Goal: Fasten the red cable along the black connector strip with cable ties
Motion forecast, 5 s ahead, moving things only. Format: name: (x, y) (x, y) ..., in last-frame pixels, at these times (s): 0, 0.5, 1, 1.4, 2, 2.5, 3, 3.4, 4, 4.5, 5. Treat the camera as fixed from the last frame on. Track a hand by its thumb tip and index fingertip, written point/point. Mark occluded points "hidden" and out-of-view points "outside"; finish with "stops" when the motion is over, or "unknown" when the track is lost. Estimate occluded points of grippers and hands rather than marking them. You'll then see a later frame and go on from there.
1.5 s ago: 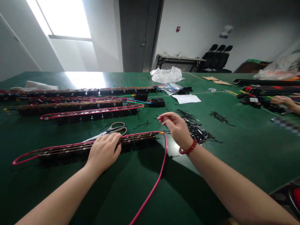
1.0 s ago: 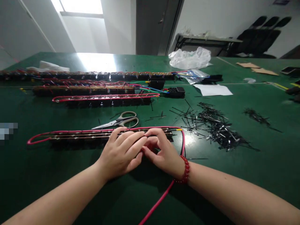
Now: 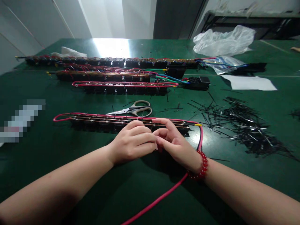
black connector strip with red cable: (126, 122) (120, 123) (124, 121) (124, 122) (120, 128) (115, 136) stops
black cable tie: (156, 142) (158, 140) (153, 132) (152, 135) (148, 140) (152, 138) (152, 136) (150, 132) (153, 131) (157, 128) (158, 127)
left hand: (156, 146)/(157, 146) (154, 139)/(156, 138) (153, 135)/(153, 128) (152, 135)/(154, 129) (153, 133)/(148, 120) (151, 135)/(143, 130) (153, 135)/(149, 118) (150, 135)/(150, 119) (149, 136)/(152, 114) (149, 135)/(155, 124) (151, 135)/(156, 125)
right hand: (153, 138)/(152, 121) (162, 138)/(160, 136) (154, 137)/(153, 133) (156, 137)/(154, 137) (157, 158)/(153, 159) (160, 148)/(155, 147) (158, 144)/(154, 142) (155, 139)/(150, 140) (157, 135)/(153, 135) (160, 130)/(157, 129) (159, 130)/(158, 129)

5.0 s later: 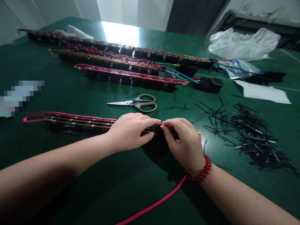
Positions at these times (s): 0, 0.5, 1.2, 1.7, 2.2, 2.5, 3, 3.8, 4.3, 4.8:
left hand: (153, 131)/(160, 122) (153, 131)/(160, 122) (153, 131)/(161, 120) (154, 132)/(159, 123) (154, 133)/(160, 121) (154, 133)/(160, 123) (155, 133)/(161, 127) (157, 134)/(163, 130) (155, 134)/(161, 129) (155, 133)/(160, 129)

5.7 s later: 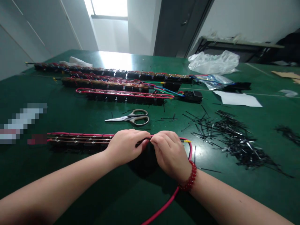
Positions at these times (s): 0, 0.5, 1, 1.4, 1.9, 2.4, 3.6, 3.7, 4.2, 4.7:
black cable tie: (150, 138) (151, 133) (152, 131) (150, 133) (149, 132) (150, 130) (146, 134) (146, 134) (148, 133) (148, 132)
left hand: (146, 140)/(150, 137) (146, 138)/(152, 137) (151, 133)/(150, 134) (150, 131)/(148, 133) (148, 129)/(147, 132) (152, 130)/(149, 133) (146, 131)/(144, 131) (146, 130)/(144, 131) (150, 131)/(148, 132) (150, 132)/(148, 132)
right hand: (155, 141)/(151, 142) (150, 144)/(153, 129) (150, 145)/(151, 138) (150, 146)/(150, 141) (150, 147)/(148, 141) (150, 146)/(148, 138) (150, 146)/(148, 138) (150, 146)/(147, 138) (149, 146)/(156, 141) (149, 147)/(157, 140)

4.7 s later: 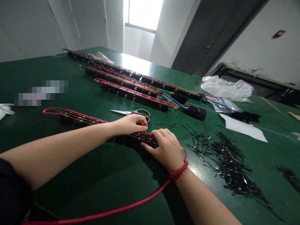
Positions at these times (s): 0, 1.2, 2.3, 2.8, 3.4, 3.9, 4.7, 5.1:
black connector strip with red cable: (113, 130) (111, 129) (110, 130) (109, 131) (109, 130) (109, 130) (110, 126) (108, 125)
black cable tie: hidden hidden hidden hidden hidden (176, 129) (165, 133) (160, 134)
left hand: (148, 129)/(146, 129) (145, 126)/(143, 127) (145, 128)/(146, 131) (145, 128)/(145, 132) (145, 129)/(145, 133) (146, 130)/(146, 132) (149, 143)/(148, 134) (148, 144)/(146, 133)
right hand: (142, 143)/(152, 139) (141, 145)/(144, 134) (140, 144)/(144, 133) (141, 142)/(144, 133) (180, 140)/(178, 140) (178, 129)/(176, 128) (170, 127)/(173, 128) (164, 132)/(165, 134)

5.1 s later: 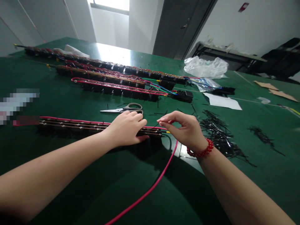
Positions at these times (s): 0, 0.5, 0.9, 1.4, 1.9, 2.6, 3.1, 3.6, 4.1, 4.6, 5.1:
black cable tie: (157, 125) (150, 130) (150, 129) (151, 123) stops
left hand: (147, 136)/(142, 126) (146, 134)/(146, 130) (148, 135)/(149, 127) (147, 136)/(153, 117) (146, 135)/(151, 123) (147, 136)/(152, 122) (147, 136)/(151, 122) (147, 136)/(151, 122) (148, 137)/(150, 122) stops
right hand: (160, 122)/(161, 124) (152, 133)/(153, 135) (152, 134)/(152, 136) (153, 128)/(152, 130) (154, 125)/(154, 125) (154, 123)/(154, 125) (154, 123)/(153, 125) (154, 123)/(152, 124) (154, 125)/(151, 125) (155, 125)/(151, 127) (155, 123)/(152, 124)

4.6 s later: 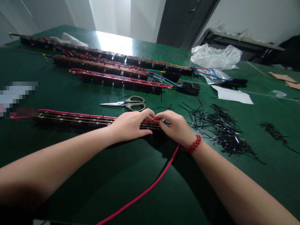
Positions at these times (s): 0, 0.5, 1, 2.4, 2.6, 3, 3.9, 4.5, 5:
left hand: (151, 132)/(154, 118) (151, 131)/(153, 118) (150, 129)/(153, 116) (152, 137)/(154, 127) (152, 138)/(156, 128) (152, 137)/(154, 126) (152, 137)/(154, 126) (152, 137)/(153, 127) (151, 136)/(151, 127)
right hand: (158, 120)/(154, 121) (159, 118)/(156, 119) (160, 120)/(157, 123) (161, 118)/(161, 121) (161, 117)/(160, 120) (156, 125)/(155, 127) (158, 125)/(155, 126) (156, 124)/(156, 127) (158, 139)/(157, 132)

